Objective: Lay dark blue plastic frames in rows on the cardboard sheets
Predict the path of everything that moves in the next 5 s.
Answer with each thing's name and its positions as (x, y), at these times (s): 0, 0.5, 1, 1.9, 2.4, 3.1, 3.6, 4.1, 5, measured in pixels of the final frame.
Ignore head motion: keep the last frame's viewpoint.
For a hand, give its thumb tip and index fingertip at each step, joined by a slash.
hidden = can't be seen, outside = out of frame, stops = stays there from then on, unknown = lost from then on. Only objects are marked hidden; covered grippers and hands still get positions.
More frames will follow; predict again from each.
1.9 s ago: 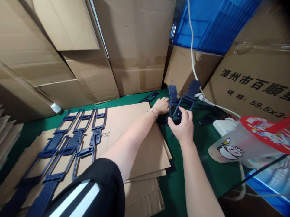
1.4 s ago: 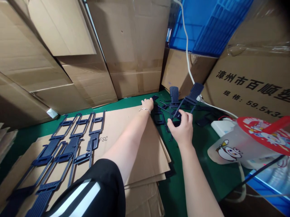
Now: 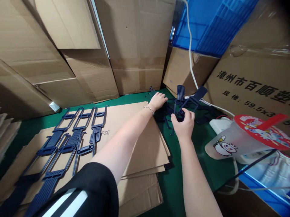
small bunch of dark blue plastic frames: (186, 104) (186, 103) (186, 103) (184, 104) (185, 104) (186, 104) (185, 103) (185, 104) (200, 111)
large bunch of dark blue plastic frames: (163, 107) (162, 105) (165, 116) (165, 112) (166, 112) (169, 116) hidden hidden (100, 95)
left hand: (164, 100)/(165, 101) (161, 99)/(165, 99) (162, 113)/(168, 112) (167, 103)/(168, 104) (168, 104)/(174, 105) (168, 112)/(171, 113) unknown
right hand: (174, 115)/(181, 109) (174, 115)/(181, 109) (175, 114)/(182, 109) (174, 114)/(180, 110) (177, 114)/(182, 109) (177, 113)/(182, 109) (177, 113)/(182, 109) (177, 113)/(182, 110) (176, 126)/(190, 117)

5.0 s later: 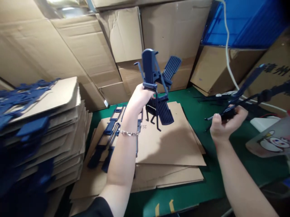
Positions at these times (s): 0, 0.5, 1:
small bunch of dark blue plastic frames: (242, 101) (152, 80) (106, 103)
large bunch of dark blue plastic frames: (156, 89) (91, 118) (94, 141)
left hand: (153, 93)/(155, 92) (92, 115)/(92, 114) (102, 109)/(111, 101)
right hand: (215, 115)/(229, 108) (154, 99)/(156, 90) (119, 114)/(111, 112)

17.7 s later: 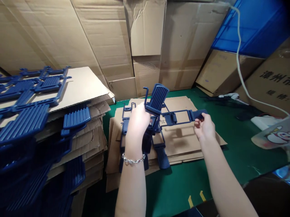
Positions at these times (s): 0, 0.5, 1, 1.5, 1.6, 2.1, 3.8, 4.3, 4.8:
large bunch of dark blue plastic frames: hidden (143, 116) (144, 117) (147, 117) (152, 118) (186, 131) (200, 148) (175, 126) (177, 123)
dark blue plastic frame: (184, 117) (200, 136) (188, 146) (177, 144) (177, 144) (175, 145) stops
right hand: (202, 115)/(202, 115) (206, 154)/(212, 153) (204, 167)/(195, 154) (194, 167)/(181, 155) (193, 167)/(181, 154) (198, 163)/(199, 152) unknown

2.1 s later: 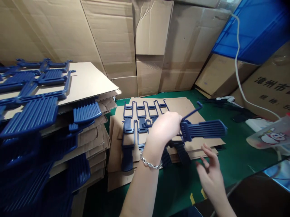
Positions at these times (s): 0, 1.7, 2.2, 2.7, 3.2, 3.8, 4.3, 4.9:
large bunch of dark blue plastic frames: (190, 130) (204, 147) (179, 125) (181, 122) (183, 124) (166, 119) (159, 119) (159, 118)
dark blue plastic frame: (242, 115) (242, 115) (242, 115) (242, 115) (242, 115) (229, 135) (220, 139) (200, 144)
left hand: (173, 125)/(178, 130) (187, 134)/(193, 132) (167, 120)/(175, 118) (167, 121)/(178, 115) (168, 122)/(179, 115) (155, 117)/(166, 108) (148, 117)/(158, 107) (151, 116)/(161, 110)

